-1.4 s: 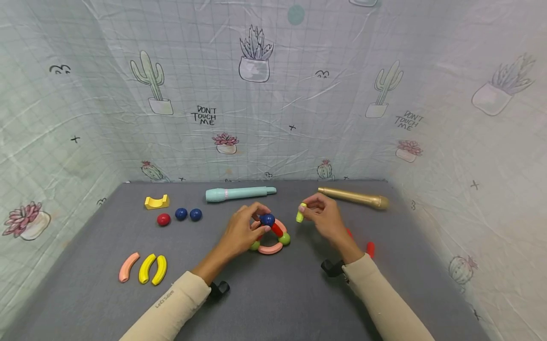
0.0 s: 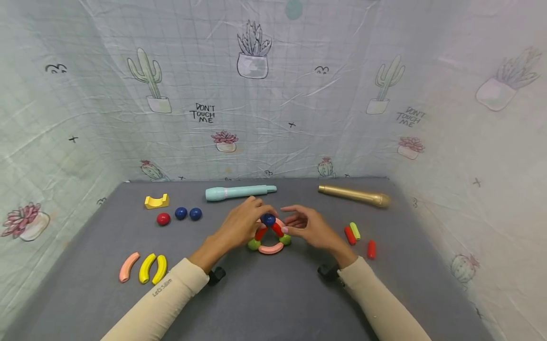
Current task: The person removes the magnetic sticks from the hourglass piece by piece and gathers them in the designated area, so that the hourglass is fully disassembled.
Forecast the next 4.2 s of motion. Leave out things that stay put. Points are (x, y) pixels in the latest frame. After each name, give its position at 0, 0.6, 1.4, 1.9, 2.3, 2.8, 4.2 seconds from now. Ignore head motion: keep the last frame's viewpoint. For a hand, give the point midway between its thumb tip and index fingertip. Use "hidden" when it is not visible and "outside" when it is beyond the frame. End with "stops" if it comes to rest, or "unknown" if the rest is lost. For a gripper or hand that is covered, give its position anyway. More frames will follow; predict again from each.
dark blue ball: (268, 220) (270, 221) (268, 214) (225, 202) (210, 206) stops
red magnetic stick: (278, 229) (279, 227) (278, 226) (279, 227) (279, 226) (279, 226) (294, 223)
left hand: (269, 222) (270, 222) (267, 216) (225, 203) (210, 206) (213, 206) (259, 245)
right hand: (281, 221) (264, 225) (266, 225) (265, 227) (265, 227) (268, 227) (291, 227)

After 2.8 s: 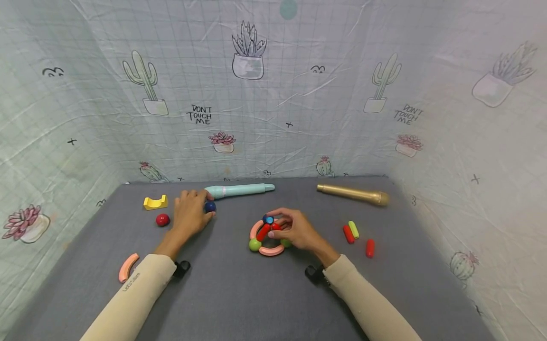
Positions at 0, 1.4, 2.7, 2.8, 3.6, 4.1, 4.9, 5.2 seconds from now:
red magnetic stick: (276, 226) (291, 224) (340, 232) stops
light blue magnetic stick: (269, 220) (269, 220) (269, 219) (269, 220) (299, 220) (330, 233) stops
left hand: (211, 207) (257, 245) stops
right hand: (266, 227) (288, 227) (270, 222) (265, 222) (297, 216) (323, 224) (259, 231) (261, 228)

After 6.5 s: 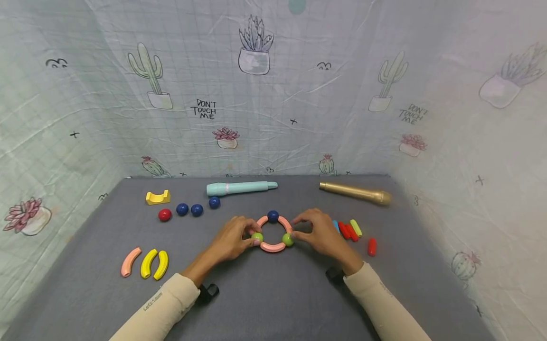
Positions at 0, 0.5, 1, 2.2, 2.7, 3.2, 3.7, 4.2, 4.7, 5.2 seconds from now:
pink curved magnetic stick: (273, 248) (269, 243) (268, 244) (213, 251) (174, 256) (169, 262) stops
pink curved magnetic stick: (285, 224) (284, 217) hidden (292, 230) (286, 238) (275, 248) (273, 252) (269, 253) stops
pink curved magnetic stick: (262, 220) (264, 216) (267, 212) (274, 210) (275, 213) (279, 217) (282, 221) (285, 225) (283, 226) (283, 241)
green ball: (288, 239) (284, 237) (286, 238) (280, 242) (271, 245) (257, 244) (256, 246) (229, 217) (229, 210) (229, 202)
green ball: (257, 238) (257, 231) (256, 223) (259, 216) (260, 215) (268, 213) (273, 216) (277, 218) (276, 220) (281, 220)
dark blue ball: (273, 216) (276, 213) (281, 212) (287, 216) (288, 223) (286, 234) (287, 240) (286, 246) (283, 247) (276, 247)
left hand: (259, 239) (259, 232) (259, 224) (214, 252) (176, 259) (243, 248) (262, 251) (234, 221) (239, 216) (265, 253)
right hand: (290, 231) (269, 246) (271, 245) (287, 224) (283, 232) (281, 238) (280, 243) (282, 250) (280, 251) (275, 250)

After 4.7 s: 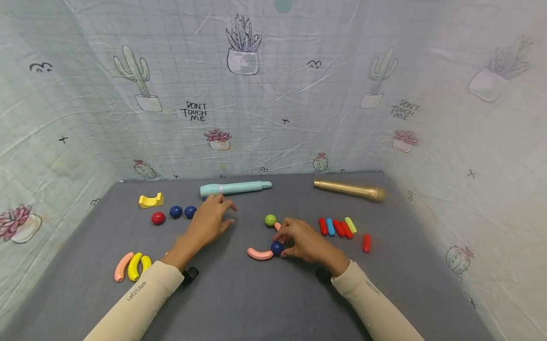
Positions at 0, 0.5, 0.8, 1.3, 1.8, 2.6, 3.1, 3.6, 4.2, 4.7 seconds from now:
pink curved magnetic stick: (260, 255) (260, 252) (249, 249) (197, 252) (188, 256) (171, 263) (171, 263) (171, 263) (171, 263) hidden
pink curved magnetic stick: (278, 226) (278, 241) (279, 241) (281, 236) (278, 241) (263, 250) (261, 252) (255, 256) (253, 259) (196, 251)
green ball: (270, 221) (276, 220) (278, 219) (278, 221) (280, 226) (279, 241) (278, 245) (272, 248) (266, 250) (261, 241)
dark blue ball: (277, 248) (270, 248) (268, 248) (269, 249) (263, 250) (244, 244) (210, 216) stops
left hand: (233, 218) (260, 254) (253, 249) (203, 253) (192, 250) (249, 246) (213, 217) (240, 238) (254, 261) (201, 253)
right hand: (275, 251) (270, 251) (267, 246) (275, 235) (274, 238) (271, 247) (271, 252) (268, 253) (262, 253) (256, 242)

